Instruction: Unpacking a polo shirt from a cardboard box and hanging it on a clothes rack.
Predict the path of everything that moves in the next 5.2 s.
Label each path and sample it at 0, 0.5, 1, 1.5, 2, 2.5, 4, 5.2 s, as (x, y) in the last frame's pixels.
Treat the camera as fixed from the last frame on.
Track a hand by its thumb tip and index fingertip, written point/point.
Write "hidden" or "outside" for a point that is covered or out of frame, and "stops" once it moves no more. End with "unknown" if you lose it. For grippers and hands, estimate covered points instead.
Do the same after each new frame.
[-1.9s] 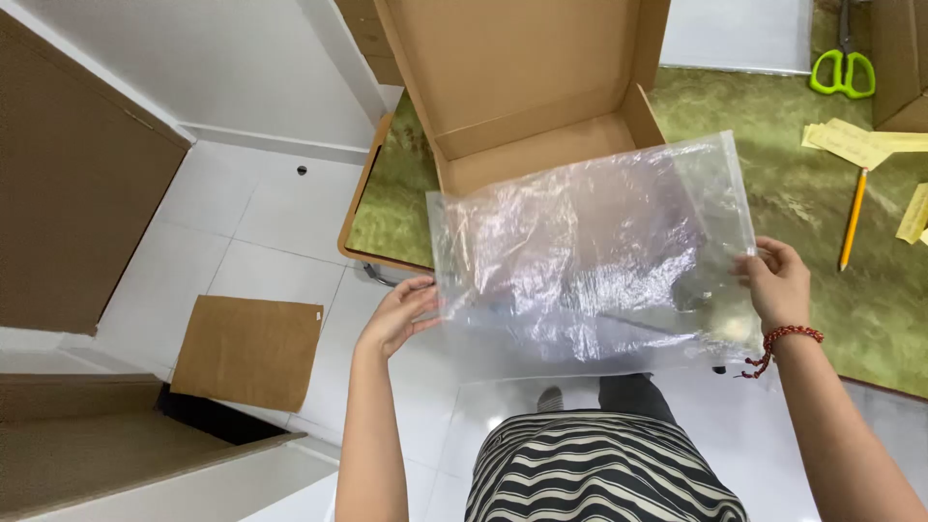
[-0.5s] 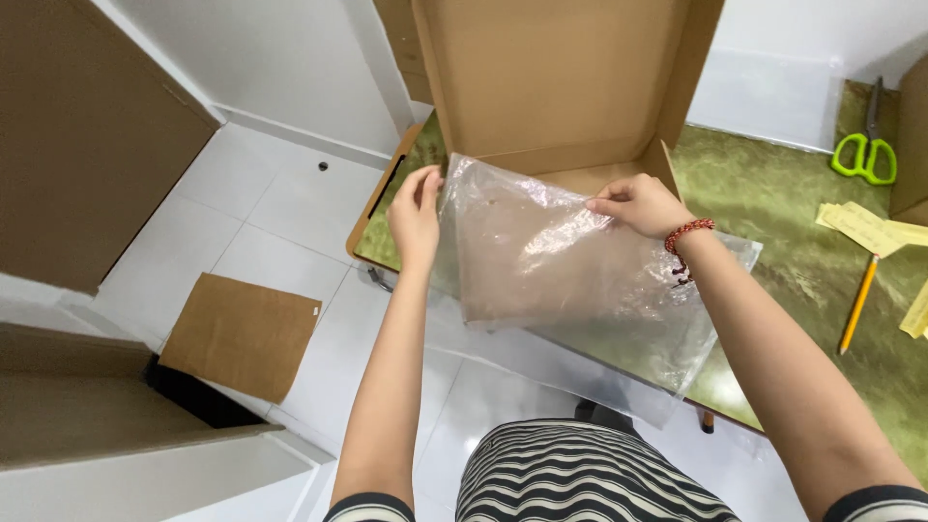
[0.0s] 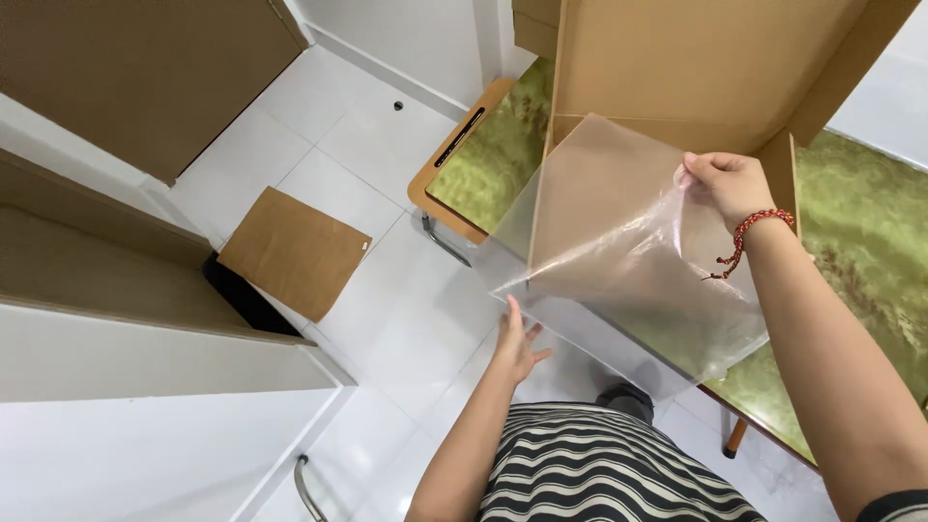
clear plastic bag: (624, 254) (614, 242) (626, 201) (650, 256) (645, 291) (647, 306) outside (916, 109)
plain cardboard box: (674, 145) (674, 145) (674, 145) (674, 145) (674, 145) (674, 145) (674, 145) (675, 175)
left hand: (508, 297)/(515, 307) (497, 243)/(499, 237) (485, 159)/(489, 146) (544, 243)/(528, 229) (532, 275)/(526, 266) (539, 274)/(536, 278) outside/(898, 76) (729, 329)/(726, 296)
right hand: (692, 157)/(683, 170) (742, 138)/(730, 157) (830, 130)/(824, 150) (764, 213)/(780, 202) (783, 316)/(795, 312) (751, 355)/(754, 356) outside (905, 76)/(890, 72)

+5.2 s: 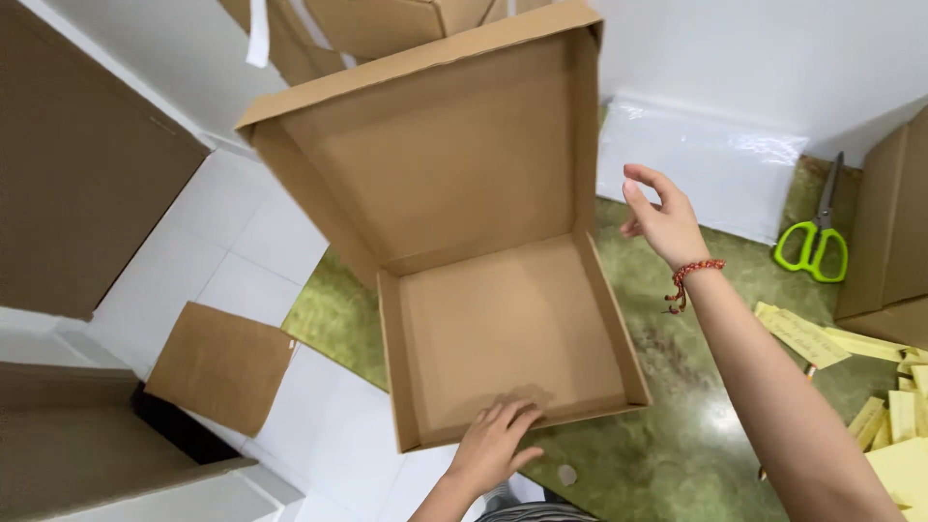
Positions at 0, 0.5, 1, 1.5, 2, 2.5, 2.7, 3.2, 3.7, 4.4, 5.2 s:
plain cardboard box: (490, 276) (486, 262) (498, 278) (502, 321) (503, 302) (506, 300) (519, 301) (524, 289) (525, 295) (539, 294) (561, 340)
left hand: (538, 449)/(536, 411) (427, 445)/(426, 435) (412, 427)/(408, 423) (340, 441)/(344, 431) (348, 410)/(352, 386) (312, 403)/(322, 366) (243, 410)/(290, 356) (202, 410)/(262, 372) (190, 410)/(254, 372) (203, 432)/(216, 361) (304, 400)/(325, 358)
right hand: (626, 186)/(628, 172) (584, 200)/(584, 207) (588, 265)/(597, 263) (605, 422)/(614, 382) (593, 460)/(581, 425) (587, 451)/(608, 397) (611, 434)/(618, 403) (626, 461)/(648, 404) (615, 482)/(640, 419) (634, 462)/(647, 411) (690, 466)/(685, 436)

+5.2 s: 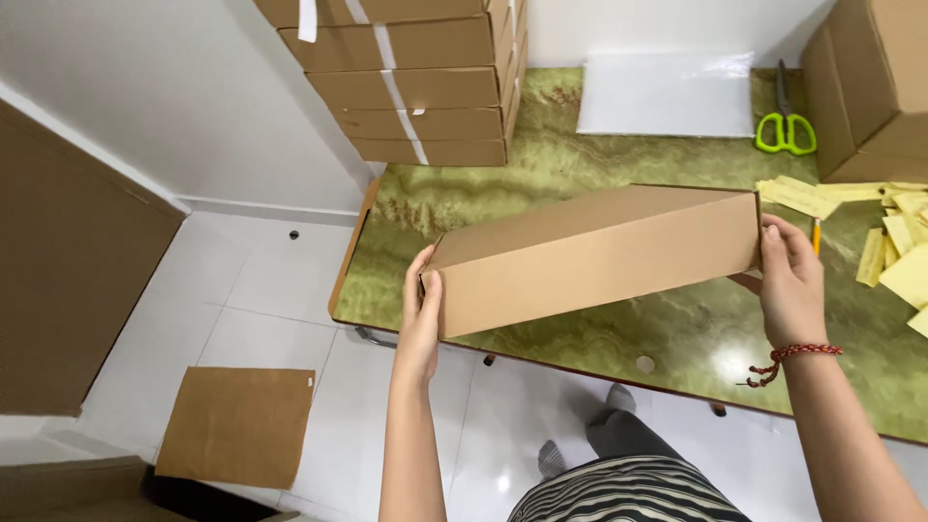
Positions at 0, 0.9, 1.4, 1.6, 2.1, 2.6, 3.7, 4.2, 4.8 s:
plain cardboard box: (594, 258) outside outside outside outside outside stops
left hand: (435, 274)/(434, 250) (898, 199)/(871, 149) outside (912, 138)/(924, 74) (894, 125)/(927, 55) (817, 197)/(810, 164) (536, 295)/(521, 268) (483, 278)/(465, 249) (386, 159)/(391, 152)
right hand: (770, 231)/(755, 222) outside outside outside outside outside (638, 299)/(639, 276) (615, 313)/(627, 290) (495, 47)/(501, 23)

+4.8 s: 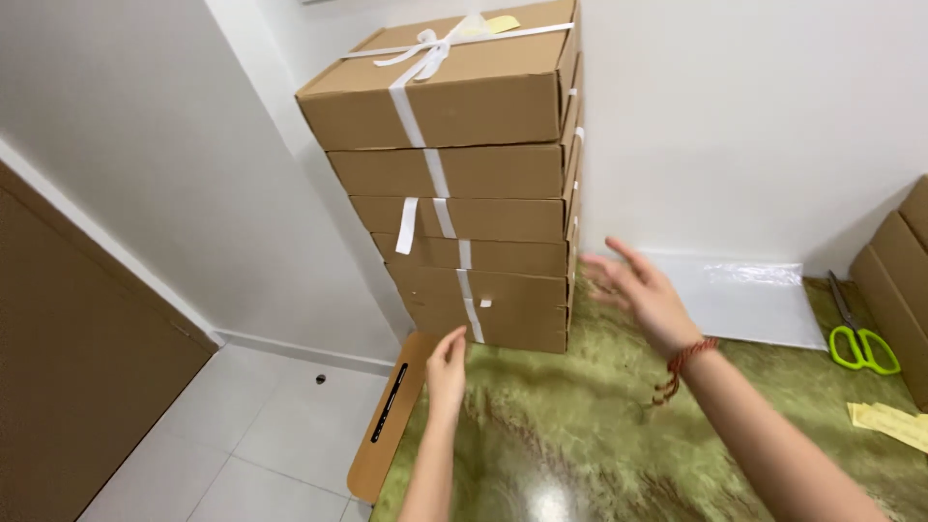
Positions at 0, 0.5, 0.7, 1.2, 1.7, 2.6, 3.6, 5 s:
cardboard box tied with white ribbon: (450, 75) (450, 75) (450, 75) (429, 104) (435, 107) (488, 130) (804, 485) (649, 490)
yellow paper note: (500, 23) (500, 23) (500, 23) (500, 23) (500, 23) (500, 23) (500, 23) (678, 465)
left hand: (462, 337)/(465, 328) (372, 279)/(394, 262) (408, 214)/(417, 204) (303, 130)/(298, 160) (288, 128)/(296, 142) (339, 181)/(345, 160) (615, 484)/(591, 417) (633, 482)/(625, 447)
right hand: (610, 263)/(610, 236) (561, 138)/(555, 149) (553, 113)/(551, 140) (551, 148)/(550, 154) (589, 121)/(573, 124) (661, 83)/(651, 78) outside (684, 475)/(712, 463)

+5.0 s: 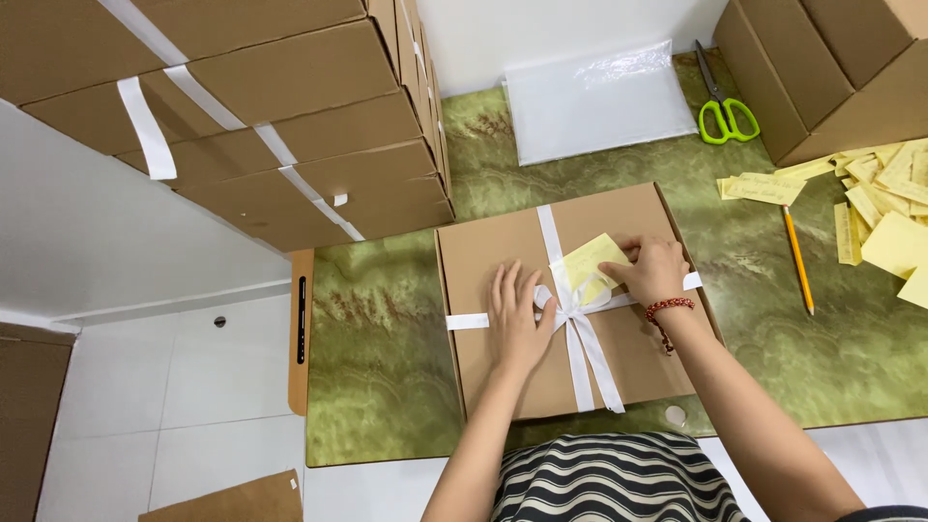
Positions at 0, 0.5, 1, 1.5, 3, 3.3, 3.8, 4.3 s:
yellow paper note: (592, 267) (603, 257) (633, 245) (578, 265) (574, 286) (581, 297) (587, 298) (590, 308)
left hand: (553, 301)/(539, 273) (546, 302)/(536, 280) (543, 305)/(531, 278) (595, 282)/(570, 235) (552, 286)/(545, 268) (560, 292)/(553, 278) (558, 292)/(555, 279) (564, 297)/(560, 284)
right hand: (598, 274)/(620, 254) (615, 258)/(630, 242) (669, 235)/(674, 233) (605, 254)/(607, 246) (597, 269)/(597, 234) (591, 286)/(585, 270) (597, 286)/(591, 276) (598, 297)/(592, 286)

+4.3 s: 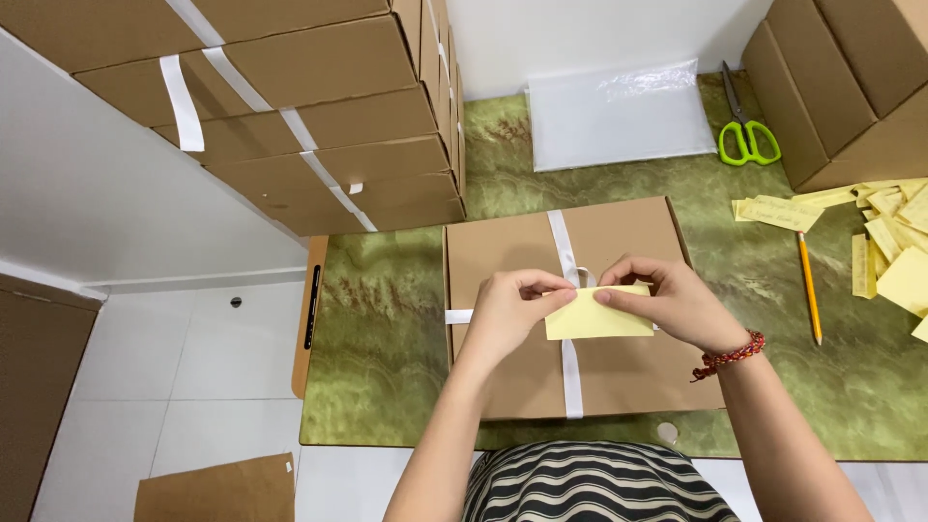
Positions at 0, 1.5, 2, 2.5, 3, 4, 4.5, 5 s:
yellow paper note: (597, 313) (584, 313) (595, 320) (584, 307) (584, 303) (819, 375) outside outside
left hand: (572, 300)/(569, 287) (560, 297)/(558, 289) (567, 299)/(562, 293) (554, 289)/(549, 287) (552, 284)/(549, 284) (748, 346)/(731, 345) (886, 345)/(866, 336) (875, 321)/(864, 322)
right hand: (606, 304)/(601, 293) (603, 301)/(598, 299) (594, 300)/(586, 299) (602, 295)/(598, 290) (609, 283)/(610, 285) (836, 370)/(842, 355) outside outside

